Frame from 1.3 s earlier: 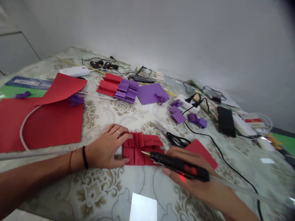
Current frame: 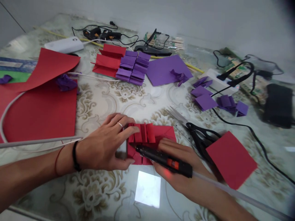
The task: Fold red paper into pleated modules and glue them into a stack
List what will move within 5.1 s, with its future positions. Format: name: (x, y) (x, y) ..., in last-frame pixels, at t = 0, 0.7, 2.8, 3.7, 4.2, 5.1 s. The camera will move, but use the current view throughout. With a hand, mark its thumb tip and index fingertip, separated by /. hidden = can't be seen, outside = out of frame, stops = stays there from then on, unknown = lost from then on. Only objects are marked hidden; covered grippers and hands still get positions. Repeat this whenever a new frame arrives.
black hot glue gun: (166, 161) (171, 162) hidden (170, 167) (167, 164) (173, 170)
left hand: (130, 155)/(139, 133) (131, 156)/(138, 133) (131, 155)/(139, 133) (129, 153)/(138, 135) (129, 153)/(139, 134) (125, 150)/(139, 135)
right hand: (158, 156)/(160, 166) (160, 158)/(171, 170) unknown

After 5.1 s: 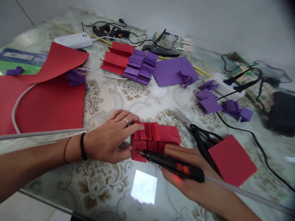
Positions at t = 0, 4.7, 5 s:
black hot glue gun: (176, 166) outside outside
red folded paper assembly: (154, 140) (185, 184) (185, 184)
left hand: (129, 145)/(144, 132) (122, 135)/(133, 106) unknown
right hand: (163, 162)/(171, 175) outside unknown

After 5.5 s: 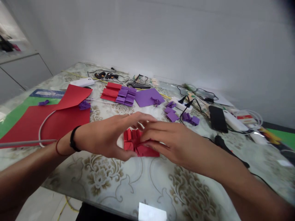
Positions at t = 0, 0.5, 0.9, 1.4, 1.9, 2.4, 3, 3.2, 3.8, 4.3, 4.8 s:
red folded paper assembly: (142, 146) (139, 141) (137, 139) stops
small red pleated paper module: (132, 141) (157, 157) (153, 138) (154, 143) (142, 149) (140, 150) stops
left hand: (135, 153)/(159, 123) (128, 120)/(127, 125) (118, 121)/(118, 130) (125, 128)/(123, 145) (129, 151)/(128, 152) (128, 151)/(128, 152) (128, 150)/(129, 152) (128, 150)/(139, 148) (129, 150)/(139, 148) (129, 148)/(139, 146) (132, 153)/(137, 146)
right hand: (146, 141)/(141, 147) (157, 156)/(154, 158) (154, 137)/(150, 139) (159, 142)/(157, 144) (149, 153)/(143, 153) (145, 152)/(140, 152) (143, 152)/(138, 152) (142, 151)/(138, 152) (142, 151)/(138, 153) stops

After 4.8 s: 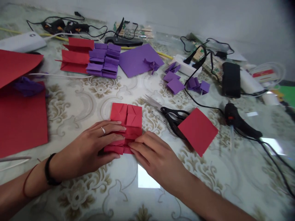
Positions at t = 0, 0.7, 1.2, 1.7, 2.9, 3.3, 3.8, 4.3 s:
left hand: (118, 151)/(126, 141) (120, 152)/(128, 141) (97, 119)/(98, 122) unknown
right hand: (132, 148)/(129, 151) (132, 148)/(129, 150) (132, 147)/(127, 149) (137, 147)/(136, 148) (145, 148)/(139, 151) (144, 146)/(137, 147) (139, 148)/(135, 150) (138, 149)/(134, 149)

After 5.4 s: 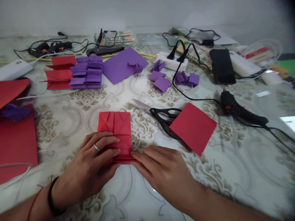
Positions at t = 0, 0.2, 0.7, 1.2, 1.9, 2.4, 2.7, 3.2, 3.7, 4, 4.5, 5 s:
red folded paper assembly: (116, 136) (115, 136) (114, 138) (114, 137) (106, 139) stops
small red pleated paper module: (124, 157) (123, 156) (121, 158) (123, 157) (118, 165) (119, 165) (119, 164) (123, 158) (125, 156) (126, 155) stops
left hand: (116, 159)/(121, 154) (115, 158)/(120, 154) (116, 159)/(121, 152) (115, 151)/(119, 155) (107, 148)/(108, 156) (105, 150)/(117, 164) (105, 151)/(110, 166) (105, 163)/(115, 165) (110, 160)/(117, 163) (111, 161)/(117, 163) (110, 158)/(117, 162) (112, 159)/(119, 161)
right hand: (134, 157)/(132, 156) (133, 157)/(132, 154) (130, 162)/(128, 160) (128, 163)/(125, 164) (130, 175)/(125, 177) (129, 180)/(125, 180) (128, 178)/(125, 174) (136, 168)/(133, 162) (136, 163)/(130, 153) (137, 161)/(131, 149) (134, 163)/(126, 145) (134, 165)/(125, 144)

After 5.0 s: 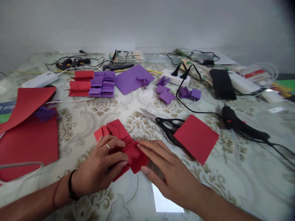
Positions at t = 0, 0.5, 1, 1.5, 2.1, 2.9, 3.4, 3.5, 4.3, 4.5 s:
red folded paper assembly: (116, 141) (116, 141) (115, 142) (115, 143) (116, 143) (117, 149) (115, 150) (115, 150) (114, 144) (114, 144)
small red pleated paper module: (136, 157) (136, 158) (133, 161) (132, 162) (132, 162) (131, 161) (128, 159) stops
left hand: (122, 159)/(129, 161) (123, 159)/(132, 152) (124, 157)/(130, 151) (127, 158)/(130, 155) (127, 158)/(130, 157) (122, 154)/(126, 159) (114, 152)/(116, 163) (114, 151)/(117, 163) (124, 175)/(133, 171) (124, 177)/(132, 171)
right hand: (142, 165)/(135, 146) (144, 165)/(139, 150) (142, 165)/(135, 159) (139, 160)/(137, 165) (140, 160)/(138, 166) (137, 164)/(135, 162) (136, 163)/(126, 156) (136, 163)/(126, 156) (136, 180)/(130, 161) (135, 181)/(130, 160)

